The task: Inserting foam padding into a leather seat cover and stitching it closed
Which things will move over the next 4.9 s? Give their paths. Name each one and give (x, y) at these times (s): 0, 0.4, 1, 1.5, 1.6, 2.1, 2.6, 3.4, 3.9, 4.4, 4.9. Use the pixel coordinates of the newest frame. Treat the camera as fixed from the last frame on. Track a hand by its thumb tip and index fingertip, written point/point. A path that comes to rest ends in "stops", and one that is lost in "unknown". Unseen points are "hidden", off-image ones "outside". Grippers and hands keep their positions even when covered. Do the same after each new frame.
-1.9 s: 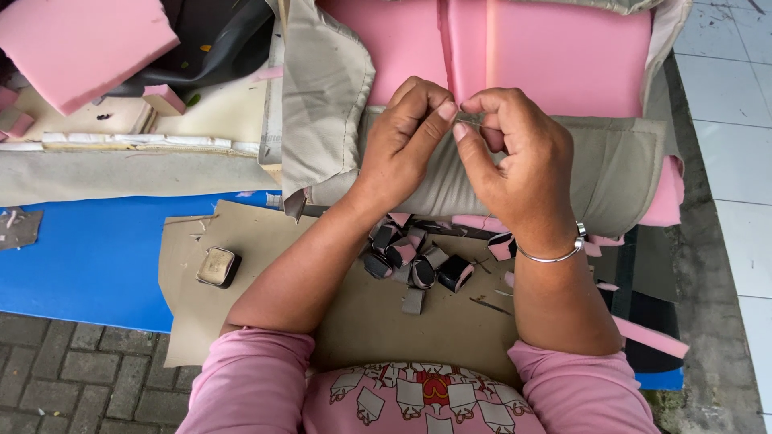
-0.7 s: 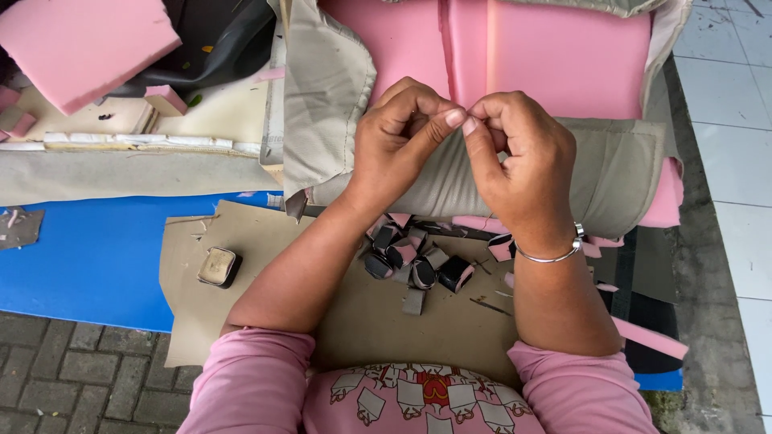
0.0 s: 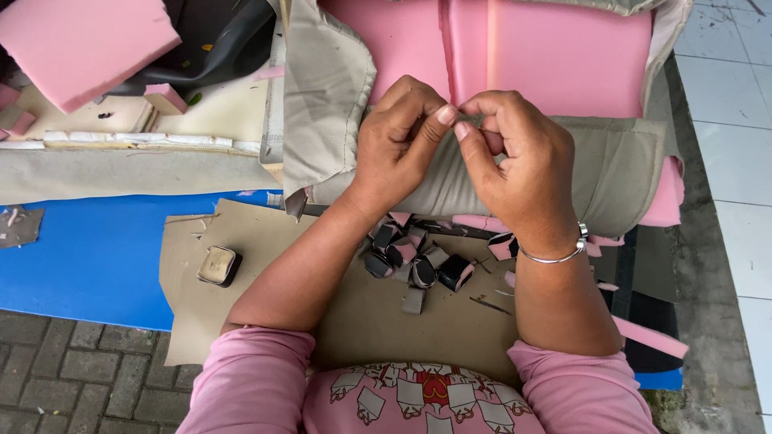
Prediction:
sewing needle with thread: (460, 115) (459, 117) (475, 104) (472, 110) (471, 111) (470, 111) (472, 113) (470, 114) (470, 115) (471, 114) (461, 106)
left hand: (451, 110)/(447, 122) (453, 110)/(437, 132) (448, 101)/(471, 82) (468, 123)/(466, 99) (469, 127)/(464, 99) (472, 132)/(458, 113) (472, 132)/(459, 115) (470, 132)/(459, 116) (473, 133)/(463, 120) (472, 127)/(463, 100) (465, 121)/(466, 105)
right hand: (465, 119)/(469, 111) (465, 116)/(466, 130) (489, 104)/(487, 110) (490, 105)/(486, 111) (491, 109)/(485, 113) (489, 112)/(489, 118) (489, 113)/(489, 121) (485, 113)/(485, 118) (487, 113)/(483, 122) (488, 106)/(488, 116) (480, 112)/(482, 120)

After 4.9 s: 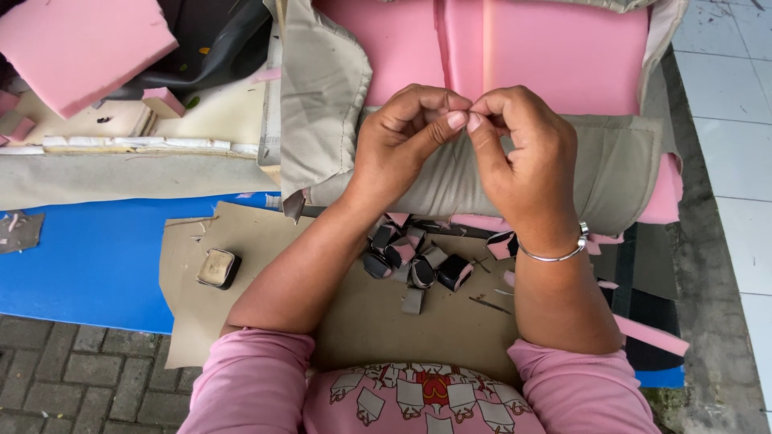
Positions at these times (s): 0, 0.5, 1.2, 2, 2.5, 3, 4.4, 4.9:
grey leather seat cover: (461, 154) (461, 154) (461, 154) (461, 154) (461, 154) (461, 154) (461, 154) (426, 164)
sewing needle with thread: (456, 106) (467, 116) (451, 115) (536, 103) (629, 46) (443, 102) (487, 119) hidden
left hand: (460, 120)/(462, 105) (465, 126)/(455, 121) (449, 109)/(439, 115) (513, 190)/(510, 154) (465, 160)/(475, 150) (434, 102)/(432, 104) (489, 278)/(503, 239) (312, 128)/(309, 122)
right hand: (475, 111)/(477, 120) (476, 116)/(480, 120) (482, 117)/(486, 119) (533, 100)/(537, 58) (617, 70)/(636, 33) (480, 113)/(487, 59) (491, 125)/(489, 108) (453, 121)/(456, 113)

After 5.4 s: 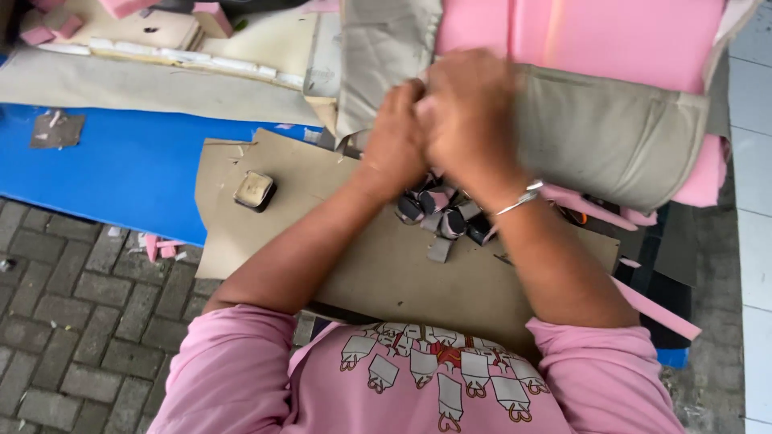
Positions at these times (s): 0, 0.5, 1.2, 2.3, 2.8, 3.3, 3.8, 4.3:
grey leather seat cover: (531, 121) (507, 117) (471, 93) (500, 111) (515, 127) (511, 127) (505, 125) (503, 121)
stack of pink foam sheets: (561, 36) (561, 36) (561, 36) (591, 35) (570, 37) (575, 45) (592, 39) (583, 41)
left hand: (432, 120)/(424, 89) (463, 147)/(444, 97) (439, 33)/outside outside outside outside outside (364, 18)/(335, 11)
right hand: (419, 96)/(430, 93) (296, 187)/(301, 189) outside outside outside (531, 119)/(548, 102) (492, 48)/outside (460, 22)/outside

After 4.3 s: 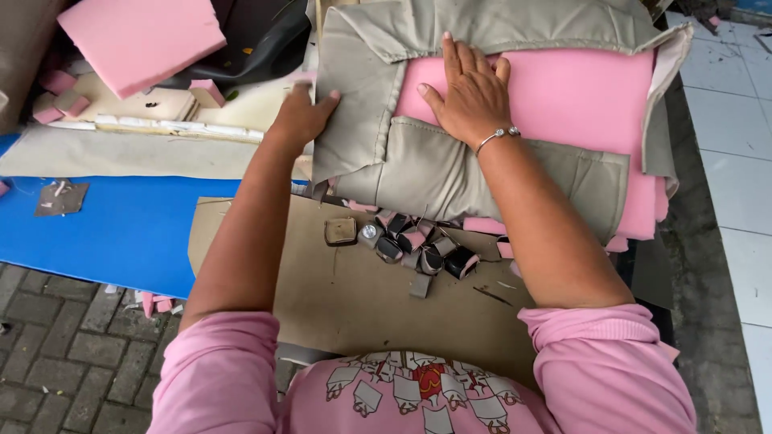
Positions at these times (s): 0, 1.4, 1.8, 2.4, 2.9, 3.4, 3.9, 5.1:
grey leather seat cover: (464, 169) (421, 41) (538, 18) (461, 60) (464, 101) (467, 100) (497, 108) (511, 93)
stack of pink foam sheets: (525, 99) hidden hidden hidden hidden hidden hidden (463, 33)
left hand: (338, 89)/(314, 83) (553, 18)/outside outside (564, 68)/(529, 11) (531, 98)/(513, 47) (325, 78)/(286, 68) (353, 40)/(346, 31) (461, 40)/(448, 24)

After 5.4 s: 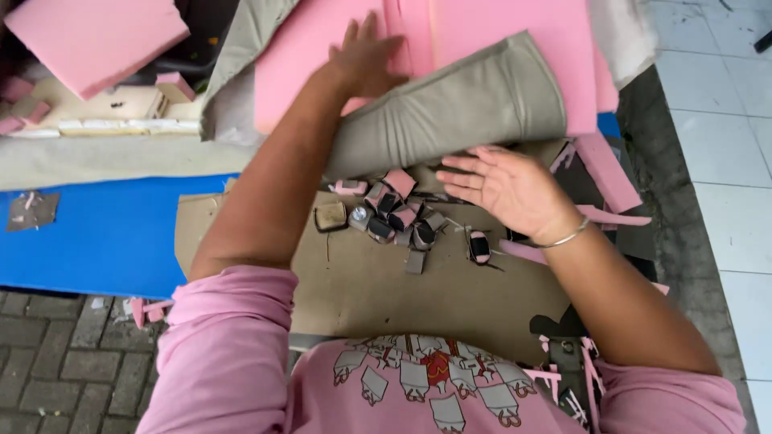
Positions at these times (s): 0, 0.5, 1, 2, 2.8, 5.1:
grey leather seat cover: (446, 108) (436, 153) (420, 173) (431, 187) (431, 187) (434, 115)
stack of pink foam sheets: (440, 42) (422, 59) (422, 59) (422, 59) (422, 59) (594, 114)
wide pink foam offcut: (607, 172) (607, 172) (607, 172) (600, 179) (680, 146) hidden
left hand: (408, 80)/(397, 30) (238, 101)/(190, 63) (315, 46)/(299, 52) (386, 167)/(379, 92) (384, 117)/(392, 70) (379, 78)/(380, 80)
right hand: (479, 151)/(468, 148) (458, 103)/(458, 61) (428, 134)/(431, 89) (592, 155)/(584, 157) (664, 145)/(692, 115) (395, 239)/(394, 197)

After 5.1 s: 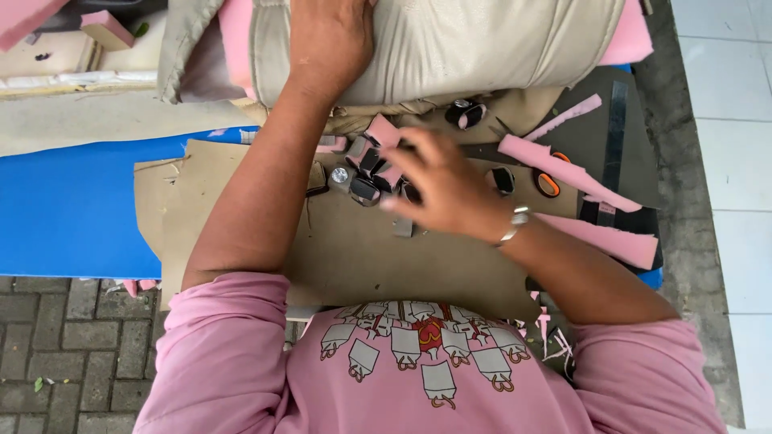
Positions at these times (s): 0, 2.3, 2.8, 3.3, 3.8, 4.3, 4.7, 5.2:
grey leather seat cover: (428, 48) hidden (412, 47) (404, 58) (435, 39) (450, 39) (445, 35) (441, 43)
stack of pink foam sheets: (627, 36) hidden outside outside stops
right hand: (389, 199)/(386, 151) (486, 106)/(487, 93) (421, 13)/outside (377, 3)/outside outside (350, 0)/outside outside outside

